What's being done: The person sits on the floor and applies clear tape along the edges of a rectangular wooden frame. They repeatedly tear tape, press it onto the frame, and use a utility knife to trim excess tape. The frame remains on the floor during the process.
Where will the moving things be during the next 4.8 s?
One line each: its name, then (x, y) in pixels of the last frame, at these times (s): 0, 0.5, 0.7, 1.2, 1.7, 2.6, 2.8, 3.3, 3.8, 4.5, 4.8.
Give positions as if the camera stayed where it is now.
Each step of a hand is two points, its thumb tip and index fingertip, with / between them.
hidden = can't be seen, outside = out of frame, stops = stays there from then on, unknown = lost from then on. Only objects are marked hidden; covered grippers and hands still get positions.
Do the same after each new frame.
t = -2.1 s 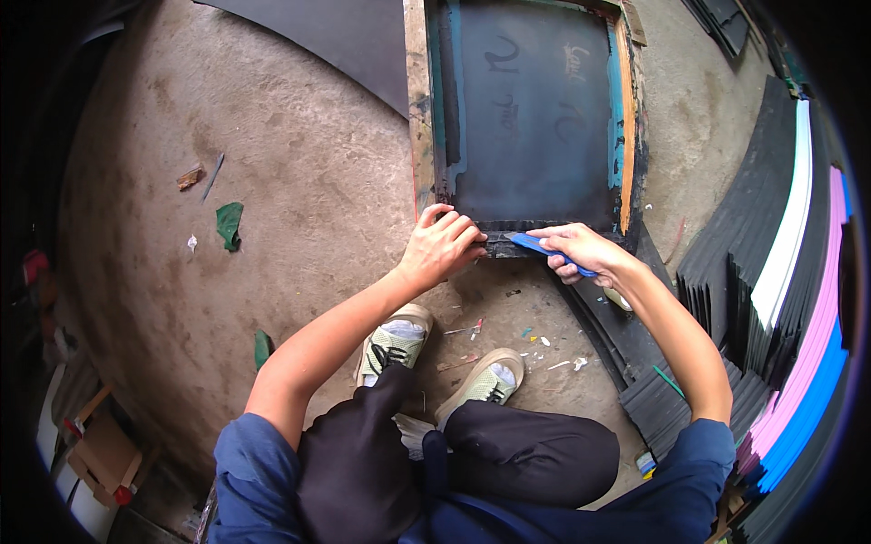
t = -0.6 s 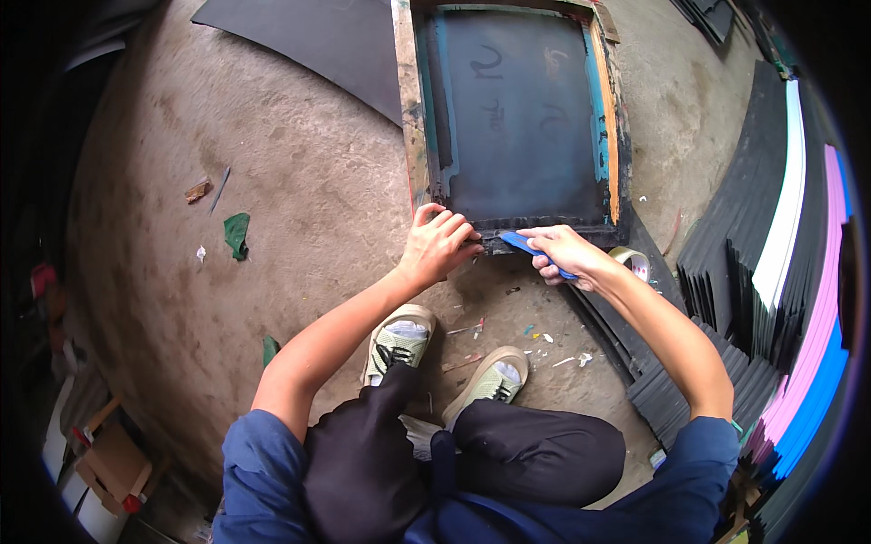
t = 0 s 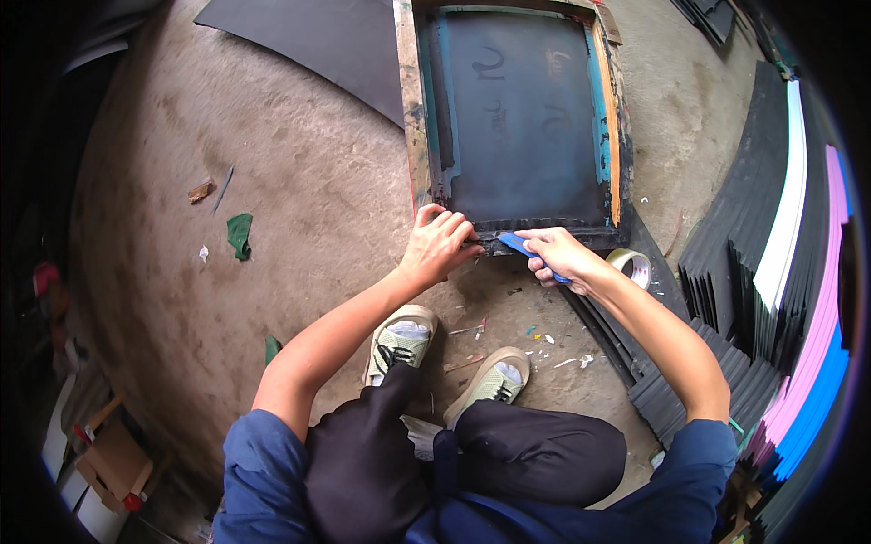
blue utility knife: (531, 252) (528, 253) (533, 249) (548, 243) (554, 250) (503, 258) (478, 261) (572, 269) (516, 262) (511, 268) (508, 272)
left hand: (481, 250)/(470, 238) (482, 250)/(471, 233) (490, 244)/(483, 228) (499, 236)/(490, 233) (484, 235)/(477, 227) (425, 214)/(407, 193) (429, 214)/(409, 193) (445, 224)/(409, 188) (446, 223)/(413, 187) (445, 236)/(418, 188) (443, 236)/(416, 188)
right hand: (528, 244)/(515, 236) (525, 245)/(514, 235) (539, 250)/(530, 230) (547, 250)/(553, 232) (546, 256)/(549, 250) (500, 259)/(497, 279) (477, 262)/(477, 281) (565, 275)/(561, 267) (512, 270)/(511, 276) (508, 263)/(505, 285) (505, 267)/(501, 289)

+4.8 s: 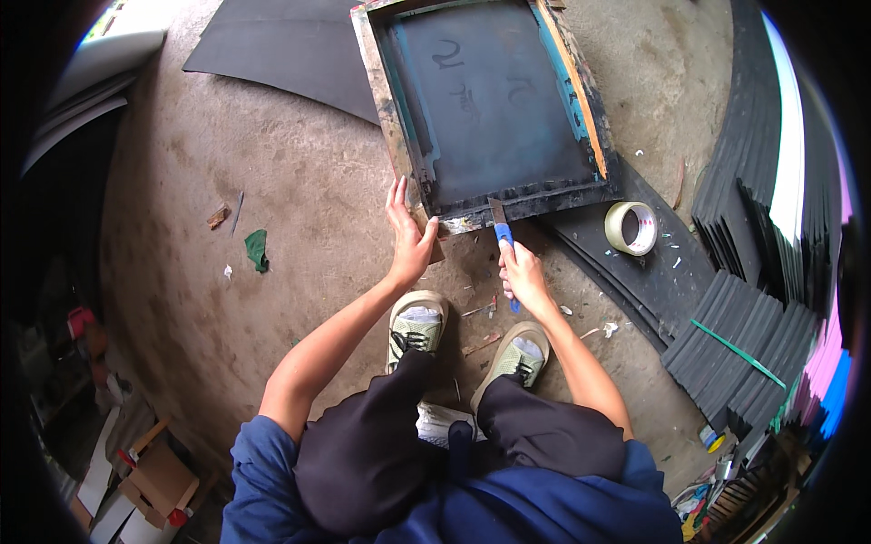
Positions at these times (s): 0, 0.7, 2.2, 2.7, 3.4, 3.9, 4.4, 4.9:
blue utility knife: (506, 245) (504, 242) (486, 244) (478, 249) (572, 273) (651, 271) stops
roll of clear tape: (630, 228) (630, 228) (630, 228) (630, 228) (630, 228) (630, 228) (632, 226) (653, 259)
left hand: (436, 220)/(402, 179) (434, 218)/(401, 179) (429, 222)/(400, 182) (422, 215)/(393, 182) (501, 235)/(510, 189) (565, 235)/(602, 203) (603, 237)/(617, 229) (644, 274)/(646, 247)
right hand: (502, 240)/(504, 263) (501, 241)/(505, 259) (480, 242)/(484, 261) (477, 248)/(482, 267) (565, 271)/(568, 258) (653, 263)/(665, 265) (622, 253)/(640, 248) (669, 232)/(675, 231)

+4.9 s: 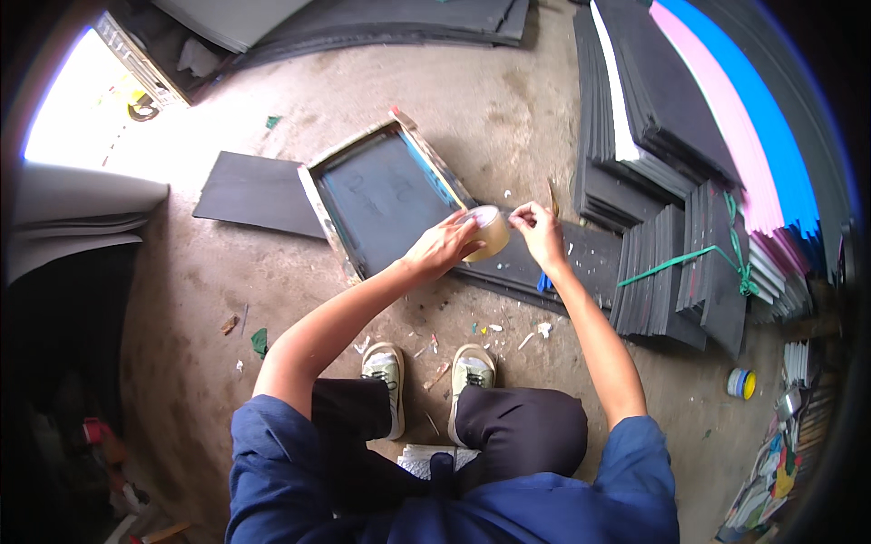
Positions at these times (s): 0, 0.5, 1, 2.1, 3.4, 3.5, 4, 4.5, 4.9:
blue utility knife: (544, 279) (544, 279) (544, 279) (544, 279) (544, 279) (544, 279) (544, 279) (557, 257) (493, 232)
roll of clear tape: (483, 233) (391, 225) (361, 226) (316, 310) (353, 305) (353, 305) (349, 280) (354, 285) (340, 290)
left hand: (484, 245)/(477, 230) (388, 230)/(372, 224) (378, 223)/(347, 220) (318, 290)/(309, 302) (373, 293)/(357, 305) (375, 292)/(358, 303) (378, 268)/(360, 269) (362, 274)/(344, 265) (364, 274)/(346, 268)
right hand: (511, 220)/(517, 217) (422, 185)/(430, 181) (435, 168)/(439, 165) (484, 228)/(499, 211) (491, 225)/(511, 225) (490, 225)/(509, 224) (500, 221)/(516, 218) (546, 266)/(554, 251) (492, 243)/(504, 220)

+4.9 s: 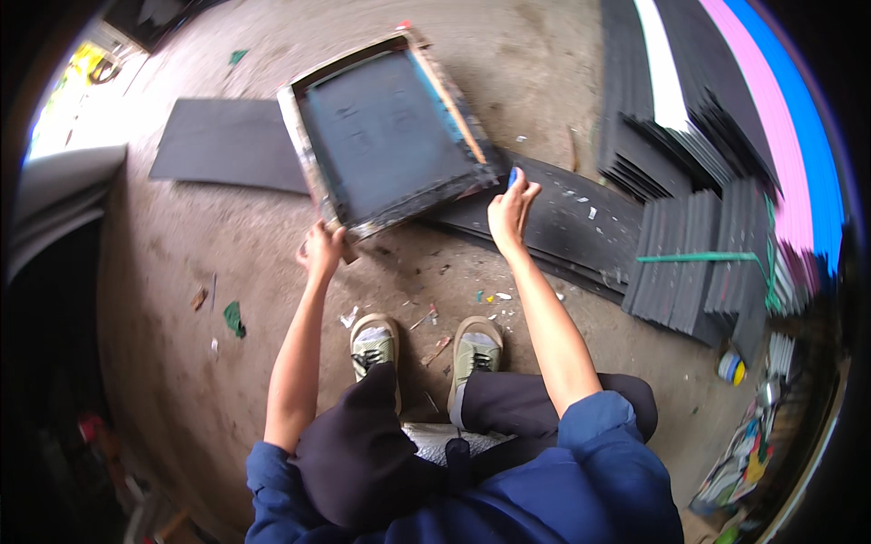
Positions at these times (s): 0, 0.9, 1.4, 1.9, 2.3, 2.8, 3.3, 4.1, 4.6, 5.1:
wooden screen-printing frame: (385, 136) (385, 136) (385, 136) (385, 136) (385, 136) (385, 136) (385, 136) (390, 137) (375, 158) (368, 159)
blue utility knife: (513, 188) (355, 239) (376, 270) (404, 225) (363, 217) (416, 166) (551, 231) (540, 253) stops
roll of clear tape: (321, 249) (322, 248) (319, 248) (301, 240) (299, 265) (326, 191) (532, 199) (519, 206) stops
left hand: (349, 229)/(327, 220) (356, 228)/(342, 219) (345, 230)/(330, 226) (330, 244)/(317, 240) (327, 270)/(315, 267) (353, 200)/(339, 186) (532, 225)/(532, 212) (334, 187)/(300, 193) (322, 233)/(305, 215) (321, 256)/(320, 245)
right hand: (508, 199)/(525, 173) (365, 245)/(374, 240) (389, 274)/(399, 271) (412, 225)/(428, 220) (362, 243)/(383, 208) (429, 163)/(433, 147) (546, 219)/(558, 214) (508, 150)/(506, 144) (493, 191)/(496, 179) (474, 211)/(474, 204)

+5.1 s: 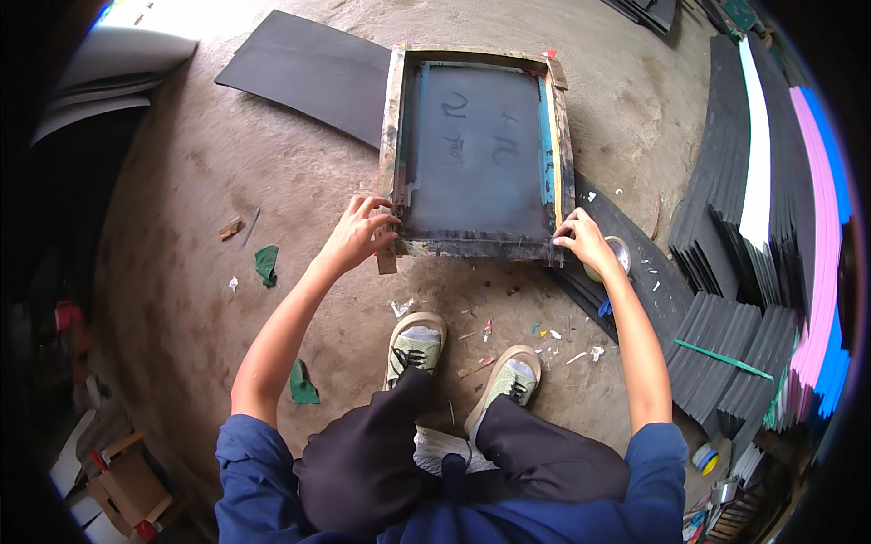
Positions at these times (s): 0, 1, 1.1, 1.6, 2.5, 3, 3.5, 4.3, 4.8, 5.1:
left hand: (392, 236)/(394, 223) (390, 239)/(384, 231) (391, 238)/(387, 231) (394, 230)/(390, 220) (396, 232)/(392, 221) (396, 234)/(393, 221) (444, 222)/(443, 206) (563, 249)/(553, 229) (544, 241)/(539, 219) (522, 229)/(527, 214)
right hand: (556, 243)/(558, 236) (557, 237)/(560, 234) (557, 235)/(560, 233) (553, 229)/(555, 227) (554, 234)/(552, 228) (551, 233)/(551, 230) (568, 207)/(576, 190) (560, 208)/(569, 191) (561, 209)/(571, 195) (548, 211)/(566, 192)

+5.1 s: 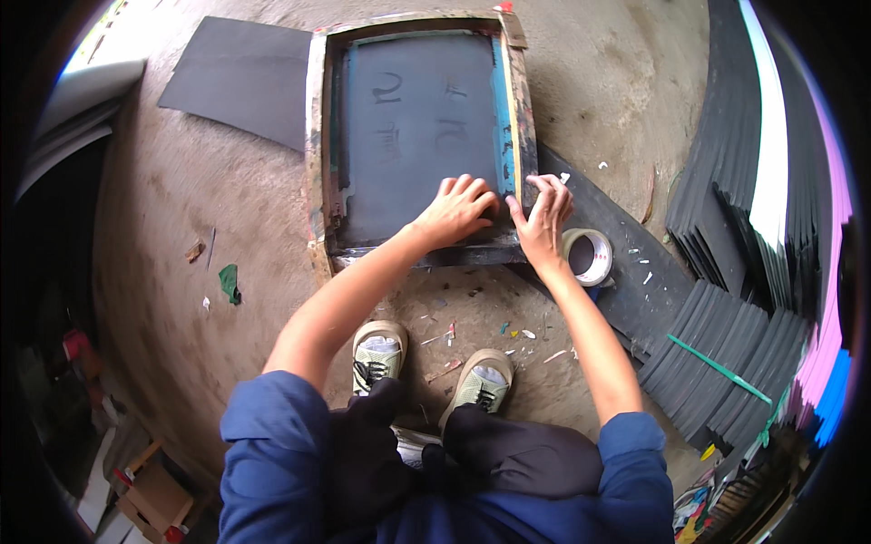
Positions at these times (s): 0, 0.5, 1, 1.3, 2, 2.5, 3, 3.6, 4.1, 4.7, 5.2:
wooden screen-printing frame: (419, 136) (422, 142) (427, 136) (425, 139) (425, 137) (417, 139) (423, 139) (425, 138) (426, 130) (437, 127) (428, 124)
left hand: (484, 225)/(489, 207) (330, 231)/(314, 217) (335, 225)/(323, 215) (334, 227)/(324, 217) (334, 228)/(340, 224) (337, 234)/(323, 212) (331, 237)/(325, 211) (359, 272)/(367, 246) (358, 256)/(361, 232) (512, 274)/(543, 248) (562, 269)/(574, 258)
right hand: (515, 202)/(535, 179) (506, 241)/(496, 196) (404, 247)/(396, 205) (448, 245)/(444, 204) (390, 249)/(387, 211) (451, 242)/(454, 238) (351, 270)/(353, 260) (507, 266)/(499, 243) (514, 247)/(506, 232) (622, 292)/(629, 270) (624, 274)/(631, 272)

